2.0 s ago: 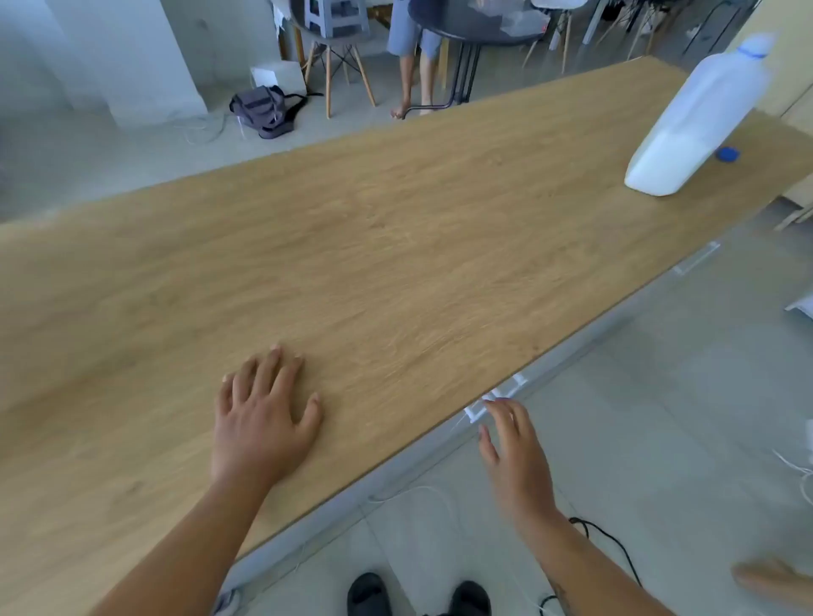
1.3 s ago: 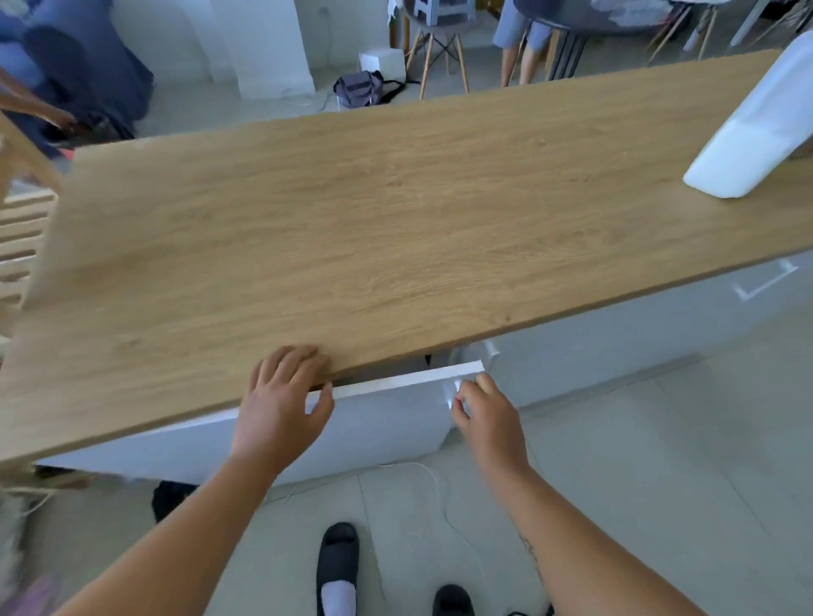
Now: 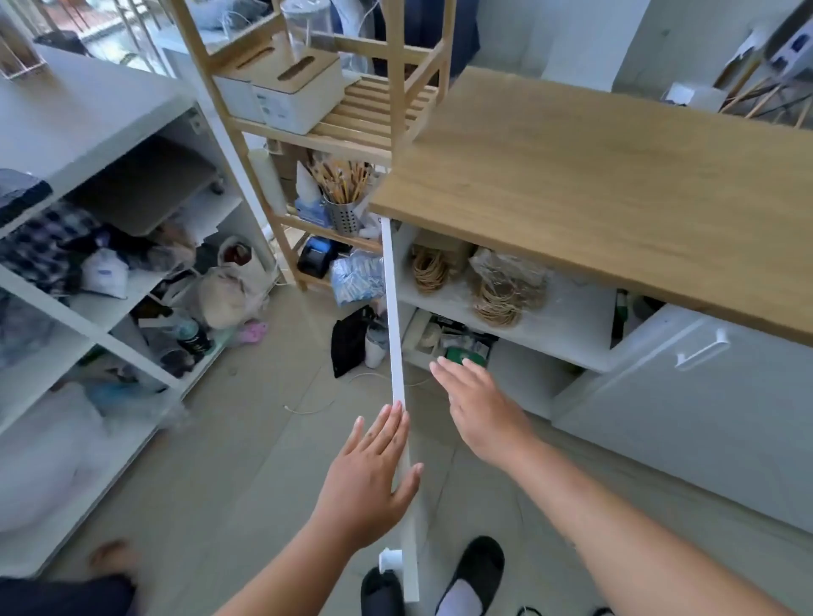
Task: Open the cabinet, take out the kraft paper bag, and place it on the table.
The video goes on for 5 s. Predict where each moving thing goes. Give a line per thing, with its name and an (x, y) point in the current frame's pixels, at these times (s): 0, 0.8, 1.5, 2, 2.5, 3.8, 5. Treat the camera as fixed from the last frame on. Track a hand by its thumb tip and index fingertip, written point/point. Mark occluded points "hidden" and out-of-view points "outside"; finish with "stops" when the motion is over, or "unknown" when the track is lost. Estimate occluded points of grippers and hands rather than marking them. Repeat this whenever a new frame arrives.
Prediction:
white cabinet door: (399, 394) (313, 375) (325, 315) stops
large plastic-wrapped pack of kraft bags: (506, 287) (506, 287) (506, 287) (506, 287) (503, 295) (499, 335) (644, 414)
left hand: (420, 461)/(406, 411) (270, 404)/(234, 365) (440, 317)/(421, 294) (481, 288)/(464, 271) (498, 295)/(480, 304) (489, 307)/(477, 311) (610, 383)/(594, 372)
right hand: (458, 390)/(432, 357) (339, 369)/(325, 324) (507, 325)/(508, 305) (529, 296)/(552, 298) (518, 299)/(526, 314) (523, 326)/(527, 335) (685, 442)/(691, 437)

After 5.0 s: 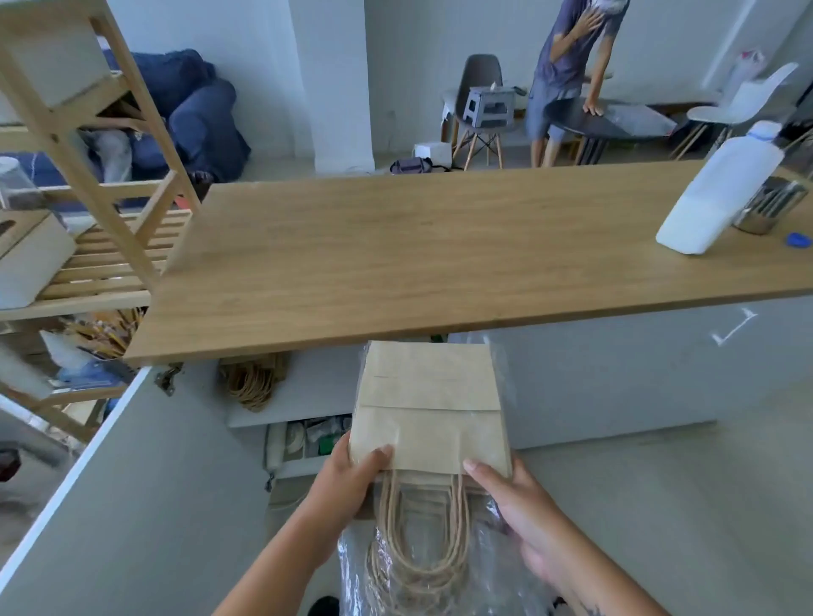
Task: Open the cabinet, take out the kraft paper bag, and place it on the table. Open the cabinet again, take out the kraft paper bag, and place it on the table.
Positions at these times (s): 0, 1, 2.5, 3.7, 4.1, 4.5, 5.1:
large plastic-wrapped pack of kraft bags: (428, 457) (413, 257) (433, 200) stops
small plastic-wrapped pack of kraft bags: (252, 378) (252, 378) (252, 378) (252, 378) (252, 378) (252, 378) (262, 364)
left hand: (391, 446)/(383, 438) (378, 195)/(372, 204) (373, 224)/(356, 210) (214, 428)/(195, 402) (219, 416)/(198, 399) (235, 383)/(218, 377) (249, 372)/(229, 372)
right hand: (464, 464)/(473, 452) (412, 210)/(425, 222) (412, 227)/(426, 211) (285, 400)/(288, 390) (275, 395)/(287, 388) (277, 372)/(287, 367) (275, 364)/(288, 361)

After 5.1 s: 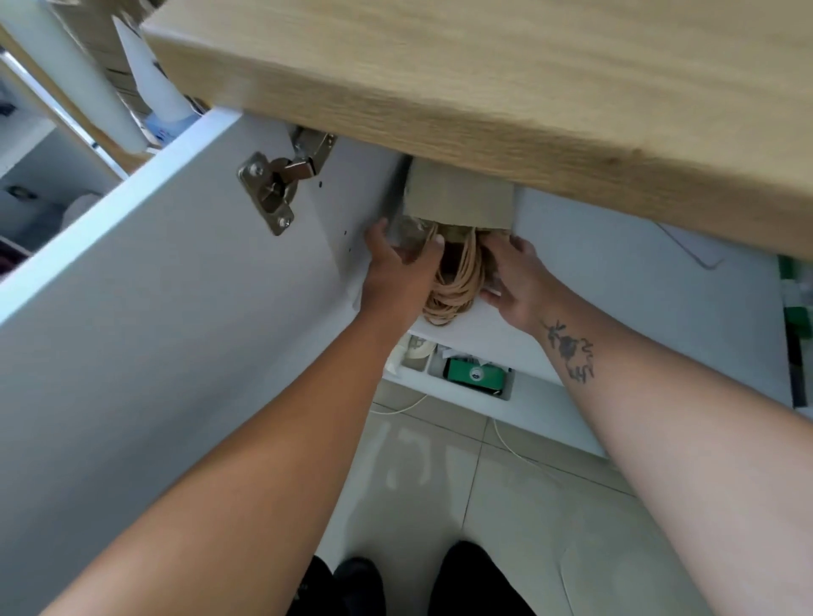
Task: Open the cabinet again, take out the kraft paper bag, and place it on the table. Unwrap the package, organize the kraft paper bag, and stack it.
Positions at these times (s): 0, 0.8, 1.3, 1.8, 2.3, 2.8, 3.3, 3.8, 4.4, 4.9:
small plastic-wrapped pack of kraft bags: (455, 229) (507, 295) hidden hidden hidden hidden hidden hidden hidden hidden
left hand: (437, 236)/(393, 219) (457, 283)/(435, 273) outside/(455, 539) unknown
right hand: (476, 237)/(489, 239) (507, 277)/(500, 291) (624, 557)/(608, 499) unknown

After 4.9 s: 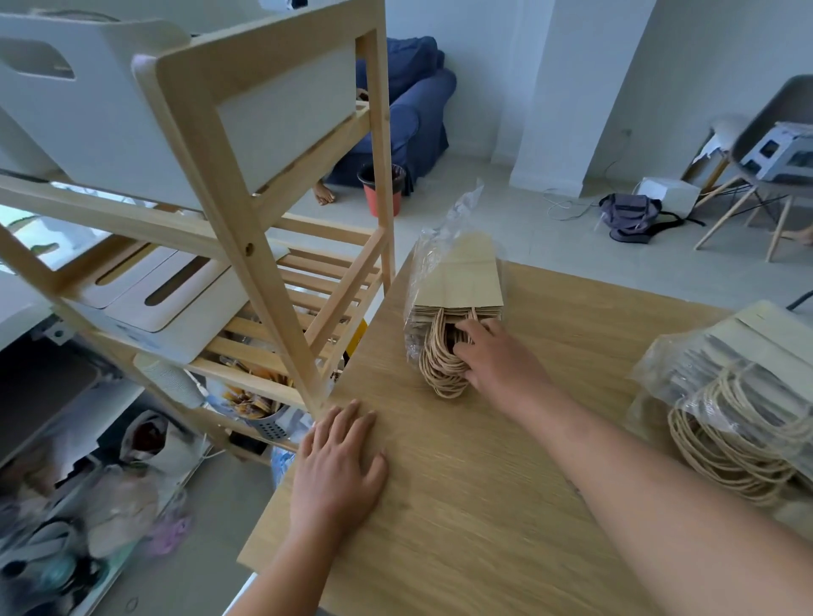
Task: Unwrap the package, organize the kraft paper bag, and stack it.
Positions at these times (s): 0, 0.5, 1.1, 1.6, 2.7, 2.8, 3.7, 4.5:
bunch of loose kraft paper bags: hidden (460, 268) (514, 373) (442, 453) (440, 447) (440, 442) (436, 450) (433, 452)
left hand: (383, 450)/(372, 410) (387, 447)/(372, 409) (486, 400)/(396, 256) (426, 439)/(414, 383) (431, 438)/(409, 356) (432, 432)/(416, 353) (429, 438)/(420, 375) (422, 444)/(405, 397)
right hand: (467, 369)/(460, 353) (488, 286)/(480, 294) (523, 219)/(509, 232) (449, 384)/(460, 322) (456, 436)/(479, 355) (460, 434)/(478, 375) (461, 438)/(475, 382) (465, 428)/(486, 387)

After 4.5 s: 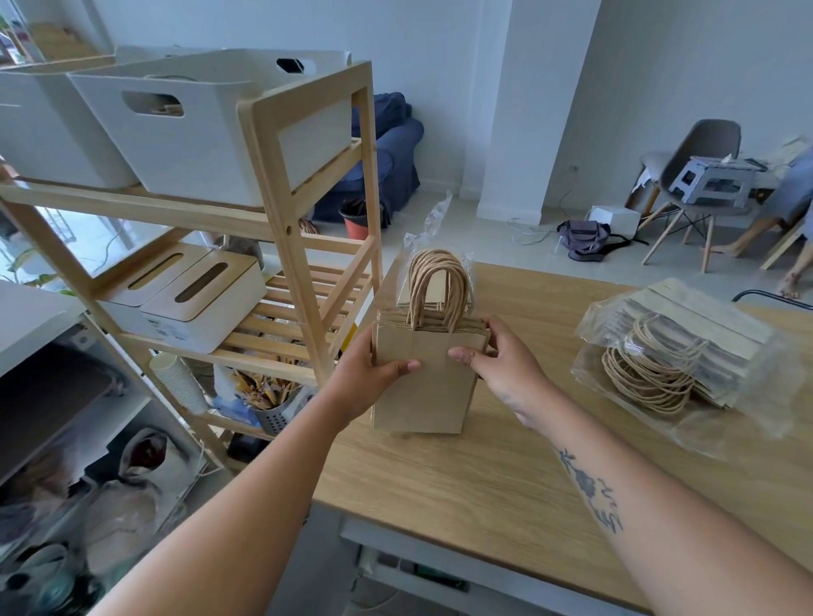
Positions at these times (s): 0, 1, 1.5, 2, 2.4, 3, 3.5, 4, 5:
bunch of loose kraft paper bags: (427, 368) (414, 439) (408, 459) (449, 471) (497, 483) (516, 491) (519, 488) (525, 485) (525, 467)
left hand: (419, 362)/(405, 333) (389, 383)/(383, 403) (392, 402)/(375, 394) (462, 446)/(428, 389) (499, 442)/(480, 399) (461, 431)/(467, 415) (482, 432)/(471, 397) (398, 404)/(373, 385) (399, 409)/(415, 411)
right hand: (448, 345)/(462, 322) (439, 400)/(469, 398) (428, 427)/(437, 398) (499, 453)/(499, 417) (602, 475)/(596, 435) (562, 488)/(564, 442) (562, 487)/(566, 442) (564, 479)/(567, 437) (458, 464)/(464, 415)

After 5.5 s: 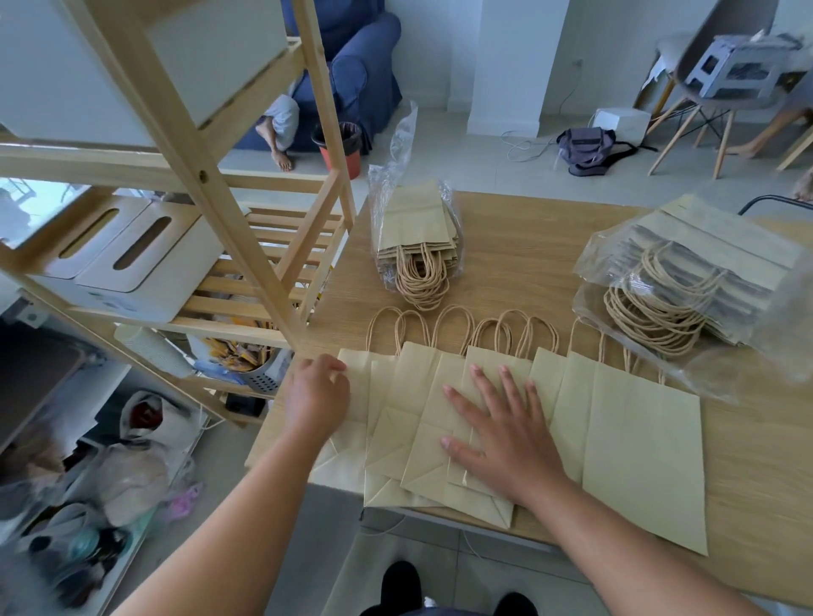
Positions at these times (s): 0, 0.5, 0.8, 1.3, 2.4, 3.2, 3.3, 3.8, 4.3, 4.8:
bunch of loose kraft paper bags: (502, 428) (502, 431) (503, 433) (514, 438) (494, 442) (499, 433) (508, 420) (512, 357) (510, 349) (513, 350)
left hand: (335, 371)/(340, 364) (420, 406)/(397, 357) (428, 415)/(398, 357) (389, 388)/(356, 348) (484, 381)/(428, 385) (488, 388)/(470, 374) (494, 380)/(477, 362) (508, 342)/(461, 278) (500, 346)/(451, 287) (492, 359)/(472, 313)
right hand: (444, 436)/(448, 383) (486, 440)/(490, 386) (484, 444)/(494, 387) (605, 424)/(620, 395) (498, 435)/(518, 391) (532, 390)/(547, 377) (535, 381)/(543, 378) (537, 344)/(569, 304) (524, 348)/(556, 306) (528, 361)/(557, 315)

